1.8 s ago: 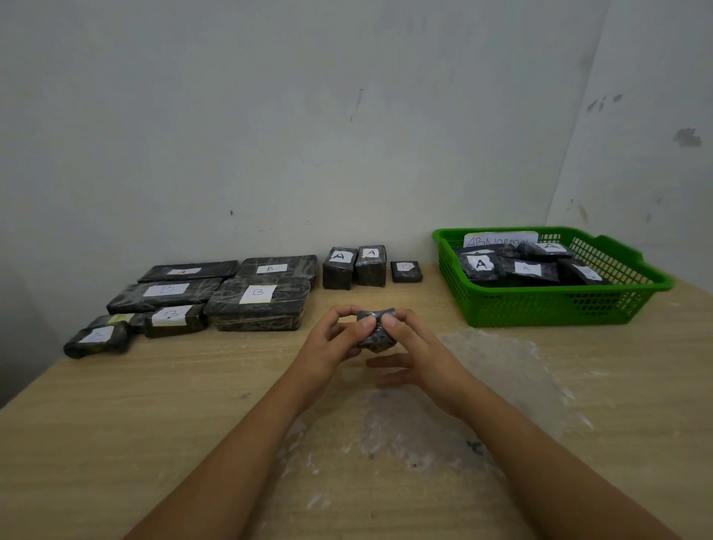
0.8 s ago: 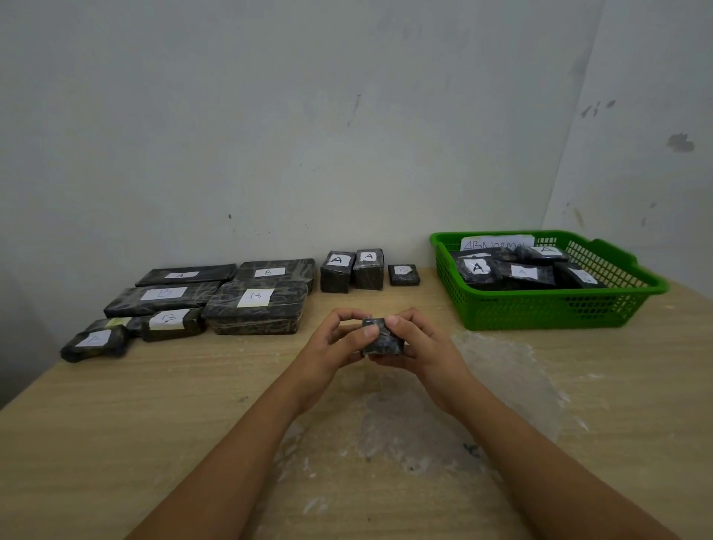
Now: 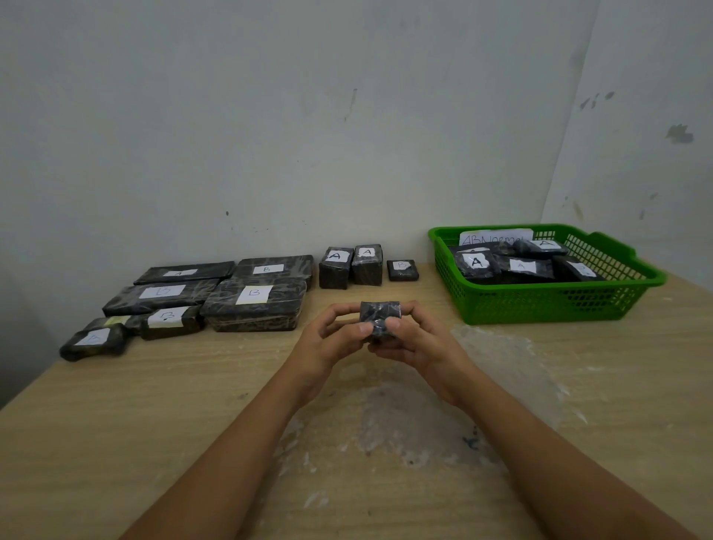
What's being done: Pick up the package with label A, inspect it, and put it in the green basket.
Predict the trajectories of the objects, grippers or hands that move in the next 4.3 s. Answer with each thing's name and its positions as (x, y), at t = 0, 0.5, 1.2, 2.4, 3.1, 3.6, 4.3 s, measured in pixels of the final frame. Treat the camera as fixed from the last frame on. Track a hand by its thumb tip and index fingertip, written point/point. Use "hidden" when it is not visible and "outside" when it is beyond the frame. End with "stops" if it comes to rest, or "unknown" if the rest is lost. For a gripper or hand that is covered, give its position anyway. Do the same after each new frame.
oblong black wrapped package labeled A: (380, 321) (375, 329) (374, 332) (370, 338) stops
left hand: (371, 330)/(367, 309) (368, 325)/(366, 311) (369, 327)/(367, 311) (369, 316)/(377, 311) (370, 322)/(361, 337) (371, 323)/(359, 343) (366, 326)/(355, 339)
right hand: (387, 320)/(382, 316) (378, 332)/(380, 325) (385, 322)/(380, 321) (375, 353)/(380, 308) (376, 332)/(368, 317) (377, 325)/(371, 325) (374, 334)/(369, 326)

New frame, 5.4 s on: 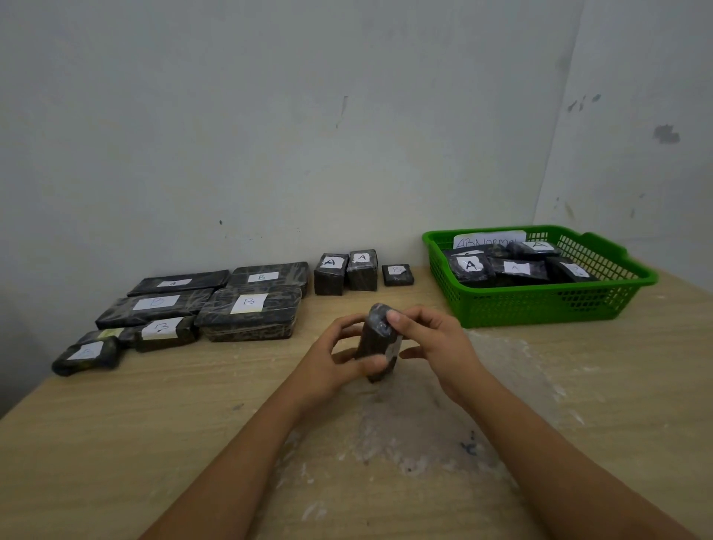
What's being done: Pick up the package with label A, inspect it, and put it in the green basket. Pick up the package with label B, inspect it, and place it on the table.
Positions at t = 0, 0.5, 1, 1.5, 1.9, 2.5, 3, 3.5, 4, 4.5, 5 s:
oblong black wrapped package labeled A: (379, 341) (378, 336) (370, 330) (376, 343) (380, 328) (477, 280) (533, 260) (522, 285) (532, 276) stops
left hand: (388, 355)/(373, 313) (380, 354)/(369, 319) (368, 331)/(361, 319) (352, 326)/(349, 316) (360, 324)/(350, 304) (459, 261)/(447, 257) (455, 264)/(445, 259) (443, 276)/(440, 268) (447, 270)/(436, 265) (379, 309)/(376, 306) (371, 341)/(360, 325)
right hand: (388, 315)/(392, 327) (394, 309)/(392, 320) (384, 333)/(376, 330) (388, 338)/(383, 341) (398, 348)/(400, 319) (496, 308)/(498, 264) (558, 270)/(549, 245) (547, 290)/(534, 267) (546, 263)/(542, 251) (425, 298)/(425, 292) (397, 323)/(396, 316)

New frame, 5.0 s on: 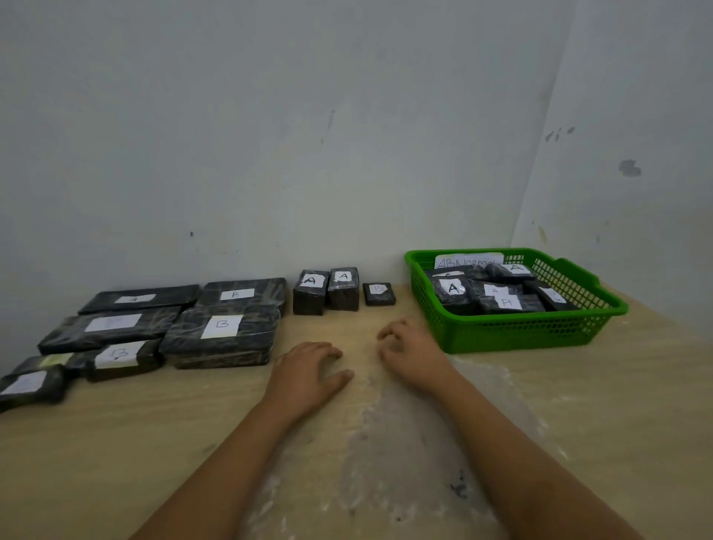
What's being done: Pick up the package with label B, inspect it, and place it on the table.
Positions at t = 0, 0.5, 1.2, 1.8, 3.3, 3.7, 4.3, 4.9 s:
small flat square black package labeled B: (379, 293) (376, 293) (388, 350) (362, 383) (370, 392) (370, 397) (370, 406) (372, 408)
left hand: (354, 369)/(342, 351) (352, 364)/(342, 348) (342, 355)/(340, 353) (346, 376)/(350, 363) (363, 392)/(359, 376) (365, 400)/(359, 380) (365, 393)/(363, 384) (365, 394)/(368, 383)
right hand: (381, 349)/(379, 340) (366, 300)/(379, 291) (377, 367)/(389, 346) (369, 401)/(385, 378) (377, 404)/(373, 388) (378, 397)/(372, 391) (375, 403)/(371, 393) (381, 388)/(376, 390)

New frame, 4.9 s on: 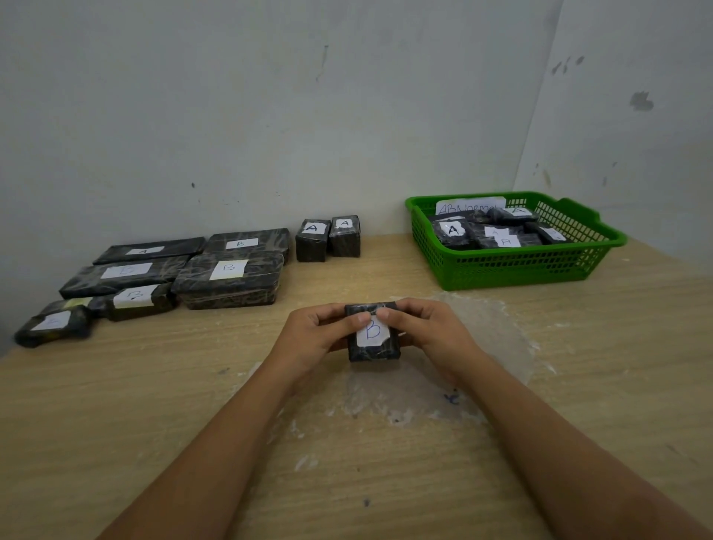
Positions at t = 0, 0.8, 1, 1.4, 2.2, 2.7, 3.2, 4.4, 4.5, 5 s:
small flat square black package labeled B: (372, 332) (371, 325) (367, 324) (371, 322) (368, 312) (371, 312) (371, 311) (375, 312) (375, 315) (375, 324)
left hand: (365, 317)/(368, 310) (365, 321)/(364, 308) (361, 321)/(358, 305) (364, 324)/(355, 293) (355, 297)/(365, 309) (359, 310)/(368, 304) (363, 310)/(369, 303) (358, 301)/(363, 296) (355, 298)/(361, 298) (365, 309)/(365, 310)
right hand: (380, 313)/(376, 316) (379, 316)/(376, 314) (375, 320)/(371, 313) (377, 320)/(374, 311) (384, 303)/(370, 303) (383, 305)/(374, 305) (380, 305)/(375, 307) (387, 297)/(377, 301) (384, 297)/(378, 305) (382, 300)/(378, 311)

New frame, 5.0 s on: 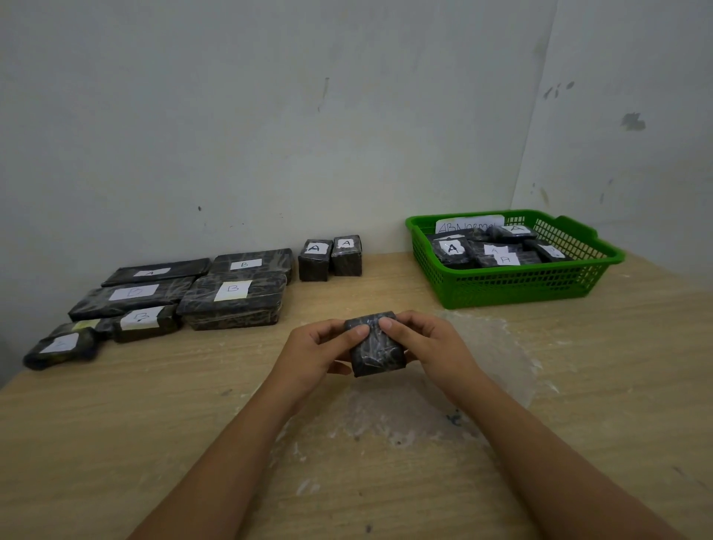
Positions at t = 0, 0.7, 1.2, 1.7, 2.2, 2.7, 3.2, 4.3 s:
left hand: (365, 330)/(366, 330) (367, 329)/(368, 326) (365, 335)/(366, 325) (367, 346)/(368, 329) (366, 349)/(365, 329) (359, 336)/(361, 345) (354, 330)/(357, 325) (363, 331)/(369, 322)
right hand: (382, 321)/(378, 331) (382, 331)/(382, 332) (377, 336)/(376, 333) (380, 337)/(375, 330) (382, 349)/(372, 334) (385, 341)/(372, 343) (379, 337)/(369, 330) (386, 325)/(378, 323)

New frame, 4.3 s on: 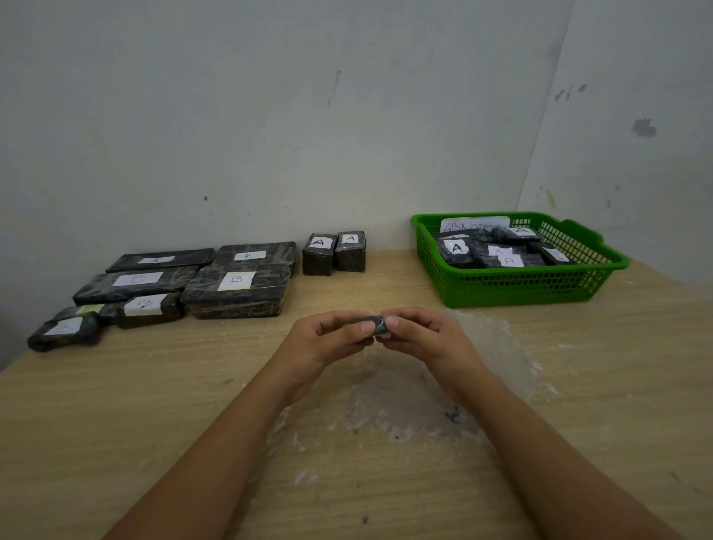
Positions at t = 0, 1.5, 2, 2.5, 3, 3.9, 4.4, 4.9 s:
small flat square black package labeled B: (377, 325) (359, 326) (364, 323) (367, 327) (368, 330) (373, 332) stops
left hand: (366, 325)/(372, 317) (362, 319)/(355, 308) (359, 314)/(351, 298) (364, 312)/(361, 306) (357, 311)/(360, 313) (367, 320)/(365, 316) (367, 321)/(362, 309) (362, 311)/(362, 309)
right hand: (389, 320)/(381, 318) (378, 329)/(374, 329) (365, 341)/(376, 330) (365, 336)/(370, 318) (370, 330)/(366, 321) (377, 329)/(373, 331) (377, 326)/(374, 329) (381, 321)/(375, 327)

